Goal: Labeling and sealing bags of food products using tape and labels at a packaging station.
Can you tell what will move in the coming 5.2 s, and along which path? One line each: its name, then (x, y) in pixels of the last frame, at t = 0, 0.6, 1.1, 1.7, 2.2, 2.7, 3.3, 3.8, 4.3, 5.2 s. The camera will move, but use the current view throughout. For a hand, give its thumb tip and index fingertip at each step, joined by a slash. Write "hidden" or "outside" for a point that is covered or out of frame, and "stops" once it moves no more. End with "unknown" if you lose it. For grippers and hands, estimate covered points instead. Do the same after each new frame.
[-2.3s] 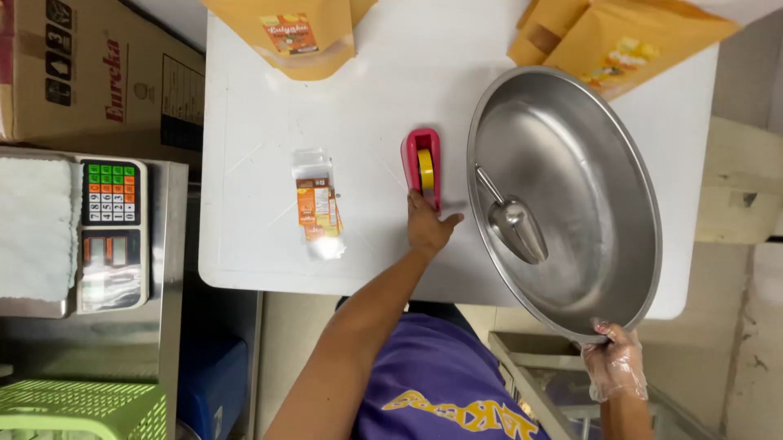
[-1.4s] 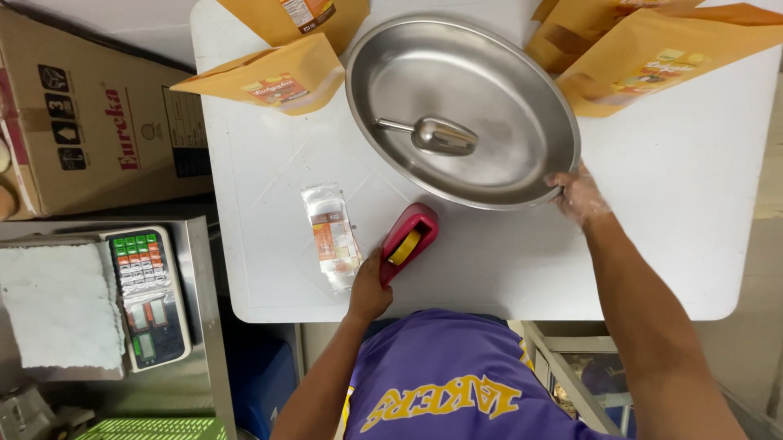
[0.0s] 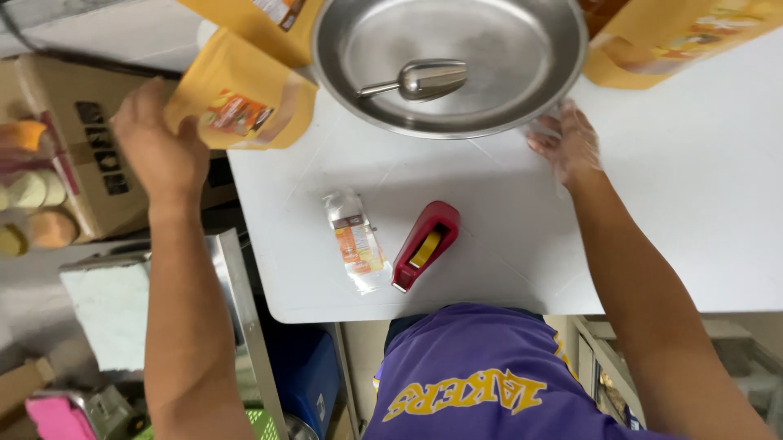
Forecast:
kraft pouch with orange label: (241, 104) (260, 112) (273, 141) (273, 141) (273, 141) (273, 141) (273, 141) hidden hidden hidden
kraft pouch with yellow label: (685, 37) (685, 37) (685, 37) (724, 51) outside (593, 352) outside outside outside outside
kraft pouch with yellow label: hidden hidden hidden outside outside (552, 314) outside outside outside outside
left hand: (190, 124)/(159, 81) (212, 127)/(180, 87) (572, 32)/outside (710, 0)/outside (764, 208)/(747, 209) (539, 377)/(533, 368) outside outside outside outside
right hand: (569, 101)/(557, 102) (562, 205)/(555, 209) (598, 249)/(596, 240) (655, 304)/(654, 294) outside outside outside outside outside outside

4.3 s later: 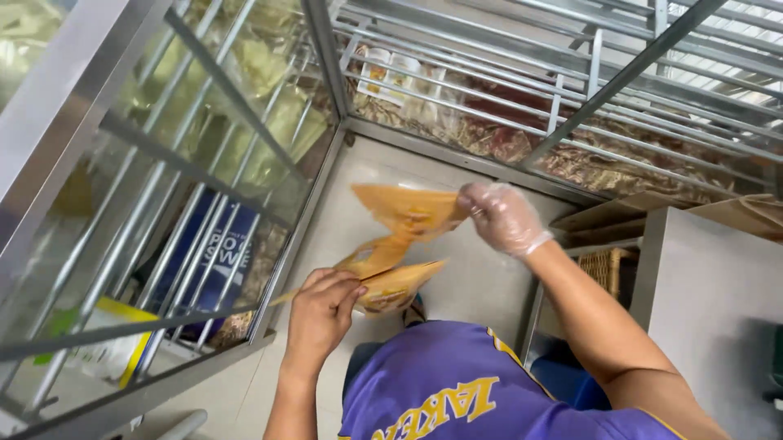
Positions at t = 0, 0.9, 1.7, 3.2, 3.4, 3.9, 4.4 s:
kraft pouch with yellow label: (394, 287) (422, 139) (385, 155) (365, 193) (364, 184) (382, 140) (371, 145)
kraft pouch with yellow label: (365, 260) (338, 49) (369, 93) (333, 146) (326, 138) (349, 88) (345, 85)
kraft pouch with yellow label: (414, 210) (442, 51) (412, 27) (370, 49) (348, 45) (366, 38) (417, 60)
sliding glass cabinet door: (489, 79) (489, 79) (489, 79) (489, 79) (460, 65) (479, 67) (514, 95)
left hand: (366, 291)/(364, 294) (404, 64)/(404, 77) (363, 103)/(364, 105) (337, 157)/(338, 159) (334, 150)/(336, 152) (355, 100)/(356, 104) (341, 97)/(342, 100)
right hand: (476, 205)/(464, 206) (509, 63)/(498, 68) (446, 26)/(444, 30) (383, 51)/(380, 55) (352, 49)/(352, 54) (384, 57)/(388, 58) (456, 67)/(460, 74)

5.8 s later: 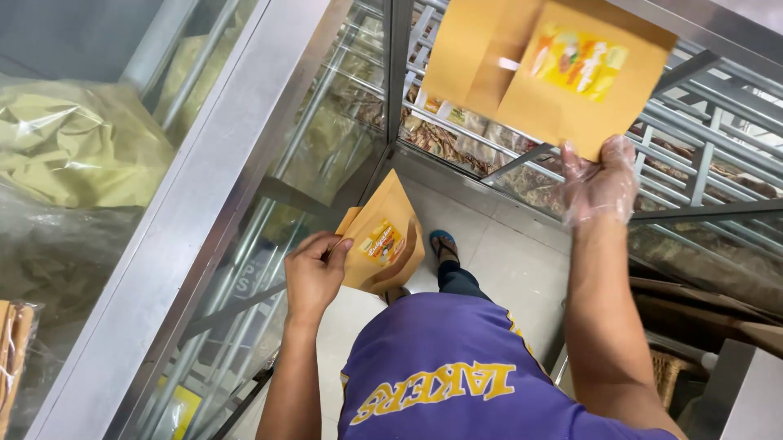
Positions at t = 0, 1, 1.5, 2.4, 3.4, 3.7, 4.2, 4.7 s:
kraft pouch with yellow label: (384, 240) (407, 198) (448, 125) (436, 178) (555, 60) (592, 79) (598, 60) (598, 60)
kraft pouch with yellow label: (349, 222) (351, 188) (417, 225) (515, 46) (549, 39) stops
kraft pouch with yellow label: (551, 67) outside stops
left hand: (349, 241)/(345, 244) (360, 213)/(354, 214) (362, 158)/(364, 162) (366, 225)/(366, 221) (567, 62)/(546, 71) (603, 84)/(593, 83) (411, 301)/(405, 318) (416, 400)/(417, 398)
right hand: (612, 143)/(610, 143) (476, 140)/(490, 131) (540, 164)/(497, 157) (592, 54)/(593, 41) (558, 201)/(549, 193) (553, 208)/(545, 202) (513, 208)/(505, 201) (418, 288)/(406, 275)

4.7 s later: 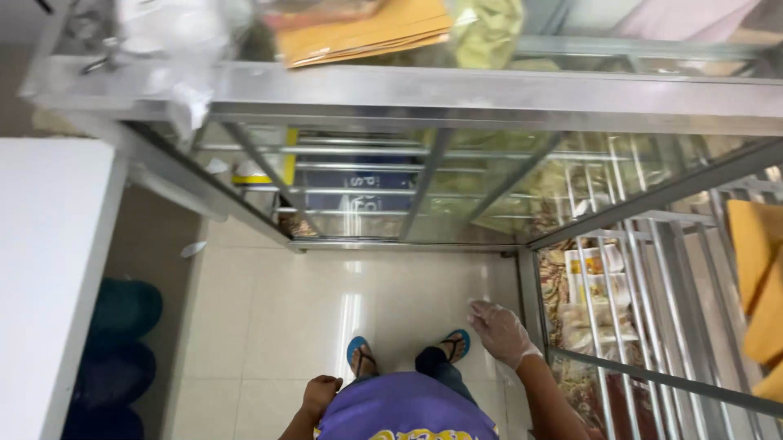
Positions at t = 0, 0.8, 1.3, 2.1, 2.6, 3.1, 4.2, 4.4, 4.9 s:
clear plastic cup: hidden hidden hidden (103, 252) outside outside outside outside hidden
left hand: (341, 381)/(339, 383) (281, 421)/(287, 423) (278, 377)/(279, 376) outside outside outside outside outside outside
right hand: (470, 320)/(469, 305) outside unknown

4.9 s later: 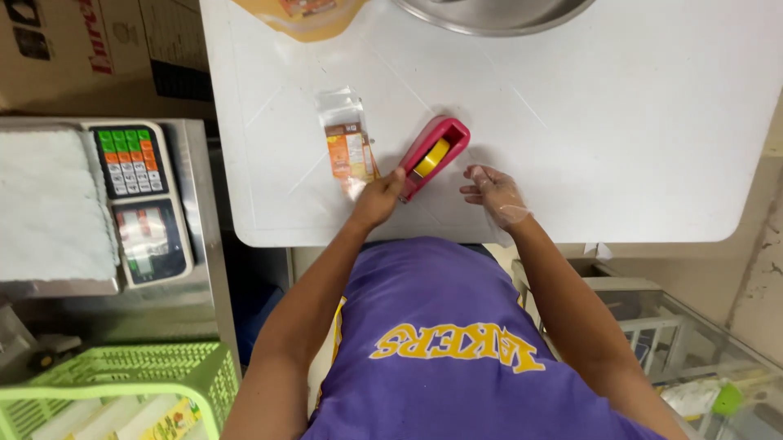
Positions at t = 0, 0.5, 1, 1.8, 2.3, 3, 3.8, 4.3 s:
red tape dispenser: (432, 158) (480, 172) stops
clear plastic bag with orange label: (347, 149) (347, 149) (350, 151) (539, 242) (594, 204) (590, 181) (624, 172) (622, 209)
left hand: (405, 171)/(406, 179) (454, 195)/(444, 187) (348, 177)/(340, 176) (520, 262)/(530, 256) (609, 246)/(606, 248) (550, 199)/(553, 197) (650, 249)/(637, 239) (625, 231)/(544, 178)
right hand: (477, 167)/(470, 168) (517, 184)/(502, 189) (550, 205)/(545, 200) (535, 213)/(538, 204) (605, 225)/(595, 221) (616, 194)/(615, 209) (606, 164)/(598, 151) (614, 201)/(622, 175)

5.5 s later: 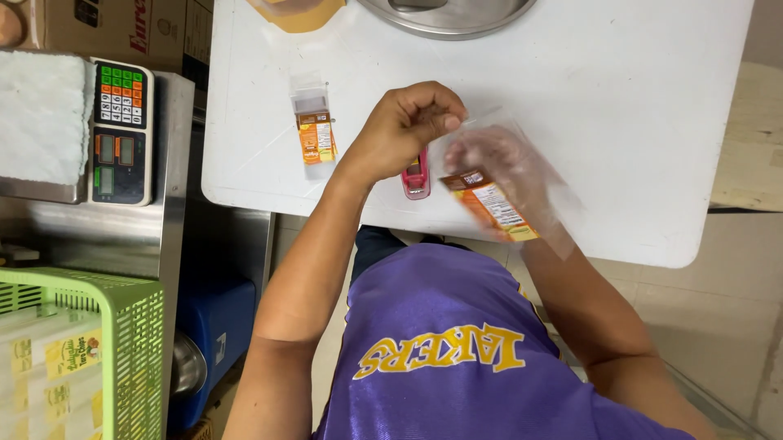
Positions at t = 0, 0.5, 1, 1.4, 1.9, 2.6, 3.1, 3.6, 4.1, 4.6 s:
clear plastic bag with orange label: (504, 189) (513, 169) (481, 192) (524, 198) (584, 250) (583, 268) (590, 265) (632, 295) (651, 299) (613, 265)
piece of clear tape: hidden hidden hidden hidden hidden (417, 199) (419, 221) (520, 263) (551, 264) (525, 244)
left hand: (459, 122)/(467, 115) (451, 123)/(460, 116) (438, 131)/(448, 119) (457, 165)/(476, 157) (416, 183)/(417, 182) (424, 202)/(420, 200) (418, 213)/(419, 211) (521, 253)/(514, 263) (556, 264)/(537, 269) (537, 231)/(528, 237)
right hand: (486, 145)/(476, 126) (463, 159)/(454, 151) (439, 151)/(438, 146) (462, 175)/(463, 169) (535, 224)/(530, 215) (536, 233)/(526, 236) (527, 241)/(529, 235) (541, 274)/(541, 249) (562, 262)/(556, 242) (545, 253)/(532, 239)

